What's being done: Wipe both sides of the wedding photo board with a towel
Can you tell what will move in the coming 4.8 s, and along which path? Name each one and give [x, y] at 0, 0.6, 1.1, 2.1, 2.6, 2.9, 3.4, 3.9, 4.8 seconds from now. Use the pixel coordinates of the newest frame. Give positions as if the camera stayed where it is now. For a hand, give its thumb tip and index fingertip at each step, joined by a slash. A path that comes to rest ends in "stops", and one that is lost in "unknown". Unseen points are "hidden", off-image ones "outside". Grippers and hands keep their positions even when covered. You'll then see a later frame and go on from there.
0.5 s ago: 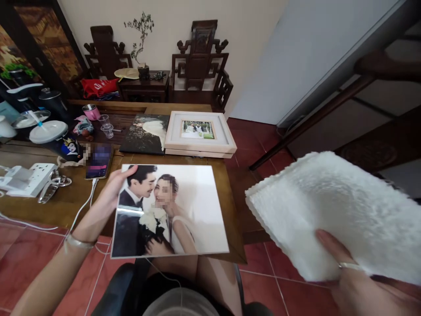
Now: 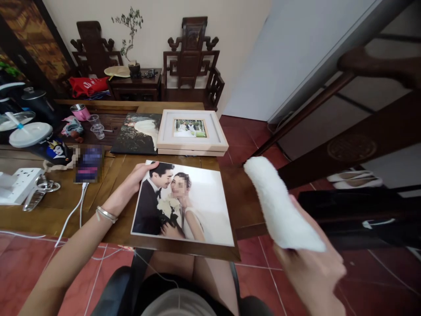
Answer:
white folded towel: [280, 206] [218, 204] [213, 179] [210, 180] [217, 225] [211, 177] [219, 242] [210, 178] [205, 178]
left hand: [162, 163]/[161, 168] [155, 182]/[147, 171] [152, 204]/[158, 189] [154, 208]/[157, 190] [155, 209]/[157, 189] [155, 208]/[158, 189] [155, 207]/[158, 189] stops
right hand: [275, 228]/[265, 229] [212, 224]/[213, 238] [218, 193]/[197, 190] [215, 193]/[193, 189] [217, 250]/[204, 258] [214, 189]/[193, 182] [211, 270]/[207, 283] [210, 191]/[190, 183] [207, 192]/[186, 185]

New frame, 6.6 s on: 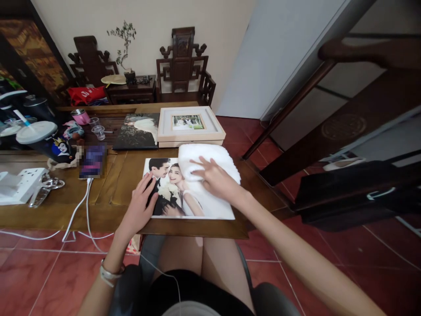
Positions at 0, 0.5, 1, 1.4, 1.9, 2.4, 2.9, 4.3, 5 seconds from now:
white folded towel: [208, 167] [223, 218] [209, 163] [221, 205] [192, 163] [197, 216] [183, 169] [205, 162] [213, 174]
right hand: [210, 179]/[189, 174] [220, 245]/[213, 256] [215, 175]/[193, 173] [225, 231]/[211, 239] [188, 179]/[173, 173] [183, 245]/[185, 253] [174, 184]/[163, 181] [208, 175]/[187, 171] [225, 191]/[200, 190]

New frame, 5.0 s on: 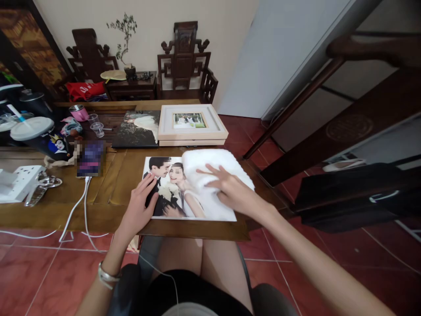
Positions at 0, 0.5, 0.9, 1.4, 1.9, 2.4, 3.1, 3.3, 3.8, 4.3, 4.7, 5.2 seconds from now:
white folded towel: [215, 174] [222, 191] [225, 203] [215, 171] [224, 208] [213, 172] [205, 167] [202, 163] [205, 215] [192, 163] [205, 223] [198, 178]
right hand: [227, 191]/[201, 191] [232, 218]/[208, 219] [236, 230]/[215, 236] [222, 188]/[198, 185] [233, 237]/[213, 244] [216, 190]/[193, 185] [207, 180]/[185, 177] [203, 176]/[182, 171] [199, 245]/[192, 249] [184, 175]/[171, 171] [207, 257]/[194, 264] [188, 195]/[175, 188]

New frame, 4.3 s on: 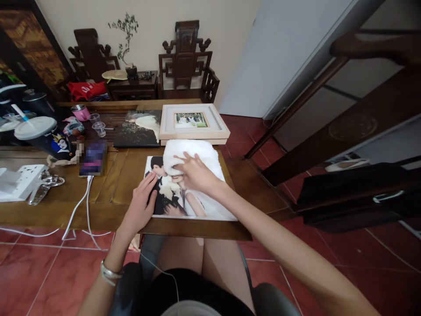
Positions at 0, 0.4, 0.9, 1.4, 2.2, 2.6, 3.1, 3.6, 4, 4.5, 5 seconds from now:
white folded towel: [193, 162] [207, 223] [199, 178] [202, 217] [170, 161] [218, 166] [223, 186] [223, 185] [222, 182] [223, 189] [219, 185]
right hand: [186, 175]/[172, 170] [208, 255]/[196, 262] [190, 194]/[176, 187] [210, 244]/[195, 256] [171, 172]/[152, 171] [226, 182]/[206, 178] [234, 206]/[211, 207] [224, 203]/[212, 207] [225, 197]/[214, 200] [224, 210]/[213, 215] [222, 202]/[206, 204]

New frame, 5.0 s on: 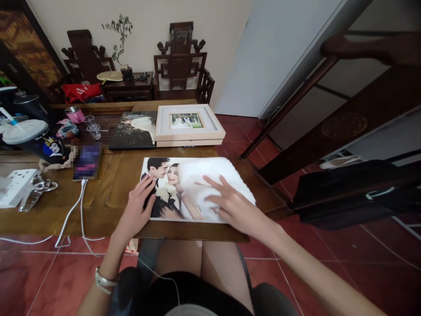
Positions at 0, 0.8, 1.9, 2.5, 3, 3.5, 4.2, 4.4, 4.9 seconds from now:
white folded towel: [215, 186] [217, 218] [203, 190] [201, 213] [185, 164] [205, 215] [179, 213] [207, 213] [162, 163]
left hand: [155, 195]/[159, 180] [156, 194]/[159, 179] [155, 195]/[158, 178] [153, 194]/[157, 178] [153, 194]/[157, 179] [153, 193]/[158, 178] [140, 196]/[148, 174] [156, 196]/[158, 179] [155, 196]/[159, 182]
right hand: [218, 204]/[203, 206] [216, 244]/[210, 259] [207, 212]/[190, 215] [190, 239]/[193, 248] [180, 178]/[169, 173] [214, 247]/[201, 255] [180, 250]/[171, 251] [224, 248]/[208, 257] [151, 173]/[145, 174]

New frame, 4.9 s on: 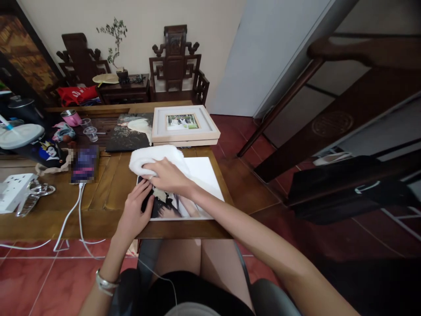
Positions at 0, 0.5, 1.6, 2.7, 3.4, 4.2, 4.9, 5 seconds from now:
white folded towel: [159, 164] [204, 164] [216, 185] [218, 219] [206, 166] [203, 164] [202, 207] [203, 191]
right hand: [148, 174]/[142, 175] [195, 169]/[190, 171] [215, 204]/[204, 205] [229, 256]/[218, 263] [201, 180]/[189, 177] [198, 175]/[186, 172] [213, 241]/[194, 244] [208, 218]/[192, 221]

